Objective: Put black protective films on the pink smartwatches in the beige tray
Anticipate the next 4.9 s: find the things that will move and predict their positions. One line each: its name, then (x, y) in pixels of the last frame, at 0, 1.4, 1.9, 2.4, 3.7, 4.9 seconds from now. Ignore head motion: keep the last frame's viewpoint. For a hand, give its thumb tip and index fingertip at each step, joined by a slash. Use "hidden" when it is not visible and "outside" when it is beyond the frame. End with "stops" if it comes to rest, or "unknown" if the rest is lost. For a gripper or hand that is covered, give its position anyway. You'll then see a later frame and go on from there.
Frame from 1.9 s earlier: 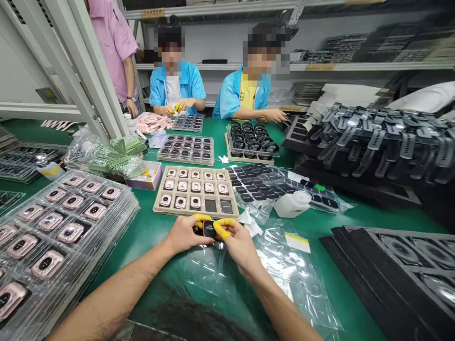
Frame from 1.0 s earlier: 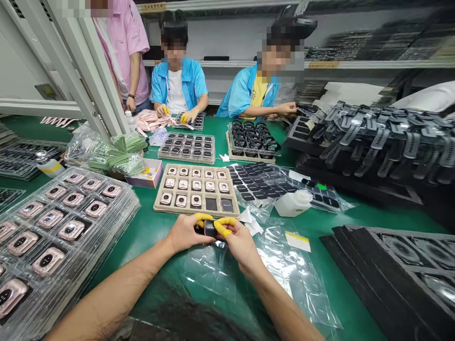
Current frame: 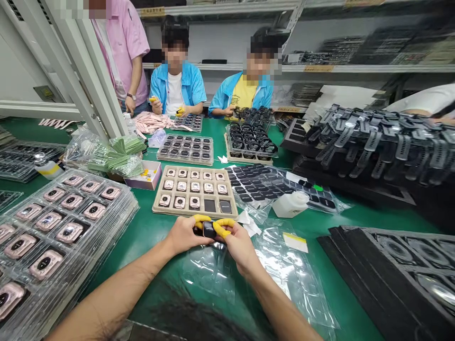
pink smartwatch: (208, 229) (208, 229) (210, 232) (207, 231) hidden (210, 203)
pink smartwatch: (195, 203) (195, 203) (195, 203) (195, 203) hidden (205, 226)
clear strip with black protective films: (199, 230) (199, 230) (200, 232) (199, 233) (222, 240) hidden
left hand: (212, 243)/(210, 223) (213, 242)/(210, 223) (215, 246)/(212, 225) (213, 245)/(212, 223) (211, 238)/(217, 235) (212, 239)/(210, 216)

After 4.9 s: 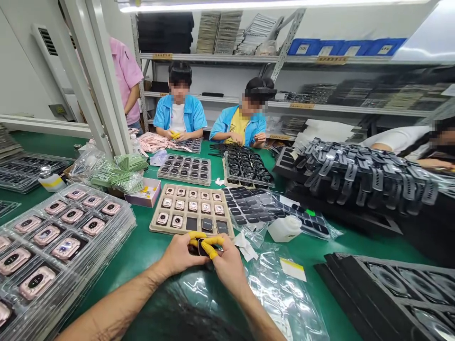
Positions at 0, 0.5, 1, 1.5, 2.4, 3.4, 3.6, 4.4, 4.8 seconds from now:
pink smartwatch: (202, 247) (200, 245) (202, 240) (200, 249) (201, 239) (198, 235) (195, 232) (196, 234) (206, 246)
clear strip with black protective films: hidden (220, 260) (221, 253) (221, 249) (220, 242) (217, 239) (216, 238) (215, 240) (217, 246)
small white wiping cloth: (245, 246) (245, 246) (247, 242) (202, 248) hidden hidden hidden hidden (247, 242)
left hand: (209, 262)/(207, 237) (204, 264)/(205, 236) (209, 255)/(203, 233) (209, 268)/(211, 247) (205, 251)/(201, 230) (204, 247)/(199, 226) (203, 244)/(197, 224) (203, 246)/(198, 227) (210, 260)/(208, 238)
right hand: (207, 248)/(204, 247) (246, 239)/(249, 232) (255, 243)/(254, 244) (213, 253)/(203, 251) (224, 241)/(225, 228) (223, 235)/(226, 236) (224, 235)/(226, 230) (224, 239)/(227, 240) (220, 241)/(222, 238)

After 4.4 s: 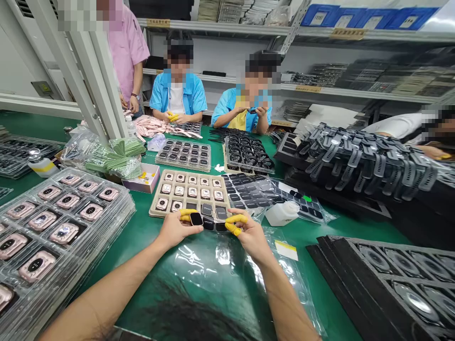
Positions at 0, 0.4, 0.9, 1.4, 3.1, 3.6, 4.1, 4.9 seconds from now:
pink smartwatch: (196, 219) (206, 230) (207, 236) (207, 236) (197, 206) (194, 207) stops
pink smartwatch: (177, 206) (177, 206) (177, 206) (177, 206) (177, 206) (177, 209) (197, 230) (201, 229)
clear strip with black protective films: (215, 224) (216, 230) (206, 238) (205, 238) hidden (213, 242) hidden hidden
left hand: (203, 230)/(198, 212) (210, 243)/(208, 222) (208, 248)/(210, 227) (209, 248)/(210, 227) unknown
right hand: (224, 223)/(227, 224) (221, 225)/(222, 222) (209, 229)/(212, 230) (208, 230)/(212, 229) (202, 207)/(200, 202) (177, 212)/(177, 207) (203, 238)/(205, 225) (209, 228)/(203, 225)

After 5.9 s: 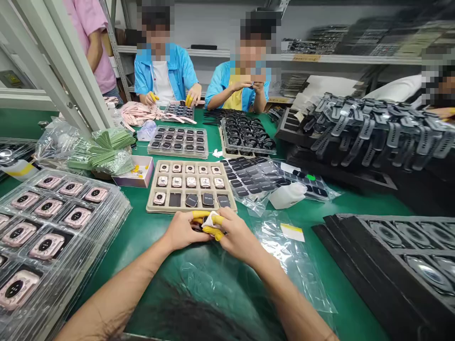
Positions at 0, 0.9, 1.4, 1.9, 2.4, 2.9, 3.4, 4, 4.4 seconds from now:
clear strip with black protective films: (223, 231) (224, 231) (225, 228) (226, 224) (276, 220) (220, 231) (216, 231) stops
small white wiping cloth: (211, 220) (232, 212) (243, 213) (254, 214) stops
right hand: (218, 229)/(214, 232) (227, 215)/(226, 216) (235, 218)/(235, 201) (228, 218)/(228, 217) (264, 214)/(262, 220) (219, 223)/(221, 223) (215, 221)/(219, 221) stops

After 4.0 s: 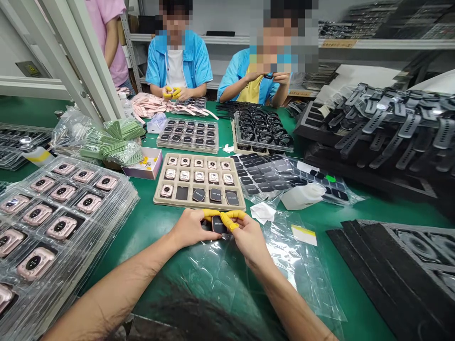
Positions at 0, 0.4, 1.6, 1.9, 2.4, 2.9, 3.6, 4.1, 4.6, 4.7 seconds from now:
pink smartwatch: (219, 224) (219, 224) (217, 226) (217, 226) (217, 225) (183, 193) stops
pink smartwatch: (167, 190) (167, 190) (167, 190) (167, 190) (167, 190) (167, 190) (189, 197) (216, 219) (215, 223) (215, 224)
left hand: (220, 237)/(222, 215) (221, 237)/(222, 215) (222, 239)/(222, 220) (223, 239)/(220, 224) (220, 236)/(223, 223) (213, 229)/(222, 221) (215, 228)/(213, 224) (223, 234)/(219, 209) (220, 238)/(221, 216) (220, 238)/(221, 217)
right hand: (220, 216)/(224, 217) (221, 216)/(224, 216) (216, 223)/(220, 212) (215, 225)/(217, 213) (220, 224)/(223, 212) (187, 187)/(186, 185) (182, 200)/(185, 191) (214, 215)/(213, 216) (253, 215)/(260, 212) (264, 209)/(268, 207)

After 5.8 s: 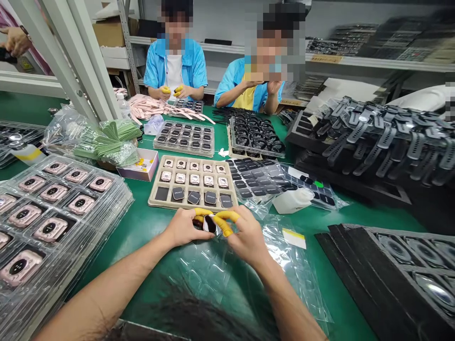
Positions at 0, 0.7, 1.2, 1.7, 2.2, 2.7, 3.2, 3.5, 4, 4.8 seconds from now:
pink smartwatch: (210, 224) (211, 225) (199, 223) (209, 221) stops
small white wiping cloth: (211, 224) (226, 224) (201, 220) (220, 215) (206, 219) (212, 221) (222, 223) (213, 224) hidden hidden
right hand: (218, 220)/(214, 220) (235, 222)/(222, 224) (214, 219)/(211, 219) (226, 215)/(223, 215) (223, 222)/(211, 217) (232, 225)/(215, 224) (244, 224)/(224, 221) (232, 226)/(216, 226) (222, 222)/(215, 219) (214, 219)/(220, 204)

